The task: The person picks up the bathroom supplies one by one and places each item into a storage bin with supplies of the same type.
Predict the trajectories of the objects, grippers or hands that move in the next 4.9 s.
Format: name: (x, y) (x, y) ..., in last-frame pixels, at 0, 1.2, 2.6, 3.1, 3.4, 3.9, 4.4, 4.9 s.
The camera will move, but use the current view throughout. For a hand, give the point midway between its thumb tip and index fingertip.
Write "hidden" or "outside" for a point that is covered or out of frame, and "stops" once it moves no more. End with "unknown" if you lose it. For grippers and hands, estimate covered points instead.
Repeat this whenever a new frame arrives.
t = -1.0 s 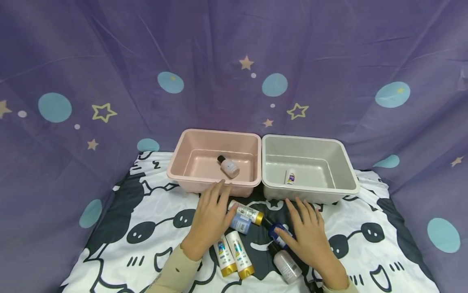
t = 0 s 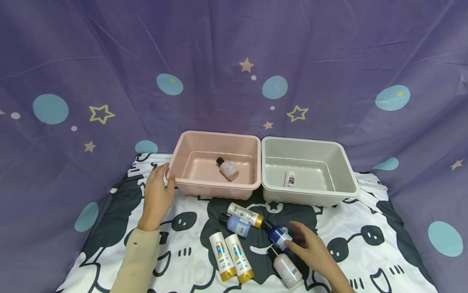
dark blue bottle with black cap: (278, 236) (280, 235) (266, 178) (235, 140) (221, 134) (219, 144) (193, 173) (193, 173)
right hand: (281, 231) (283, 234) (277, 176) (246, 135) (231, 128) (224, 139) (228, 136) (254, 151)

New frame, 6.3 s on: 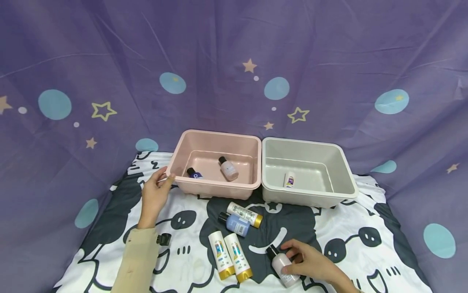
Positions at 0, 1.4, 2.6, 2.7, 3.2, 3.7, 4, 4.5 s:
pale pink bottle with black cap: (283, 267) (280, 243) (260, 162) (253, 153) (233, 140) (227, 151) (207, 168) (207, 168)
right hand: (276, 258) (275, 233) (258, 156) (251, 148) (229, 135) (225, 143) (228, 140) (239, 144)

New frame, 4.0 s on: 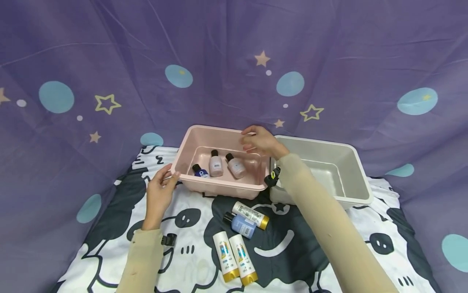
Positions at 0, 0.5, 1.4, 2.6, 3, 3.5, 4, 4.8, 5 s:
light blue bottle with black cap: (241, 225) (241, 225) (241, 225) (242, 225) (243, 225) (245, 226) (247, 228) (252, 207) (253, 193)
right hand: (235, 138) (248, 143) (257, 203) (244, 228) (245, 226) (249, 225) (252, 224) (261, 205) (262, 191)

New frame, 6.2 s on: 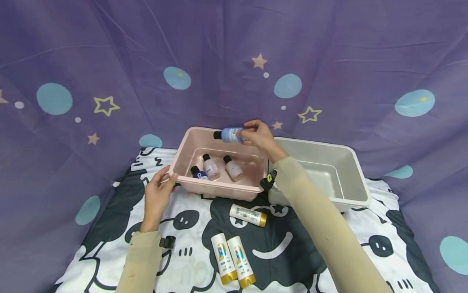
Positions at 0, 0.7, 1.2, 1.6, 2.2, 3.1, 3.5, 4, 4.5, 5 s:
light blue bottle with black cap: (231, 135) (224, 169) stops
left hand: (167, 169) (167, 169) (168, 169) (167, 170) (176, 190) (212, 240) (214, 240) (217, 240) (222, 239) (222, 238)
right hand: (235, 129) (238, 134) (251, 135) (264, 148) (291, 164) (354, 185) (361, 192) stops

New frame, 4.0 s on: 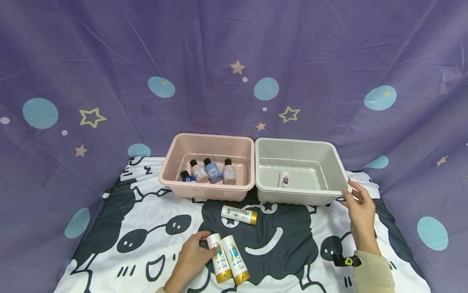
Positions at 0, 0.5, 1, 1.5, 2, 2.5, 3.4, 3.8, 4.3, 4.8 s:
white tube with gold cap: (219, 258) (222, 257) (222, 255) (227, 244) (244, 227) (260, 188) (292, 155) (288, 168) (280, 169) (280, 169)
left hand: (210, 240) (214, 239) (214, 238) (221, 225) (239, 209) (255, 172) (288, 144) (284, 145) (275, 143) (250, 170)

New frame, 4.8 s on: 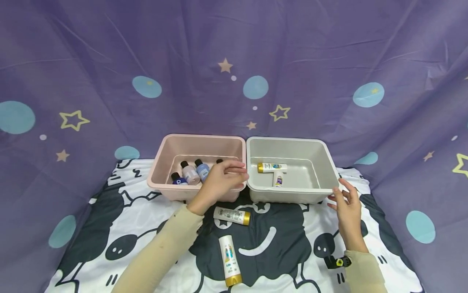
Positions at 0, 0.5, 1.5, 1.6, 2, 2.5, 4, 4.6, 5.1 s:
white tube with gold cap: (230, 260) (230, 260) (231, 261) (231, 261) (231, 260) (238, 248) (280, 152) (286, 151) (264, 173)
left hand: (241, 171) (223, 211) (226, 236) (227, 236) (227, 236) (228, 226) (263, 139) (274, 140) (268, 139)

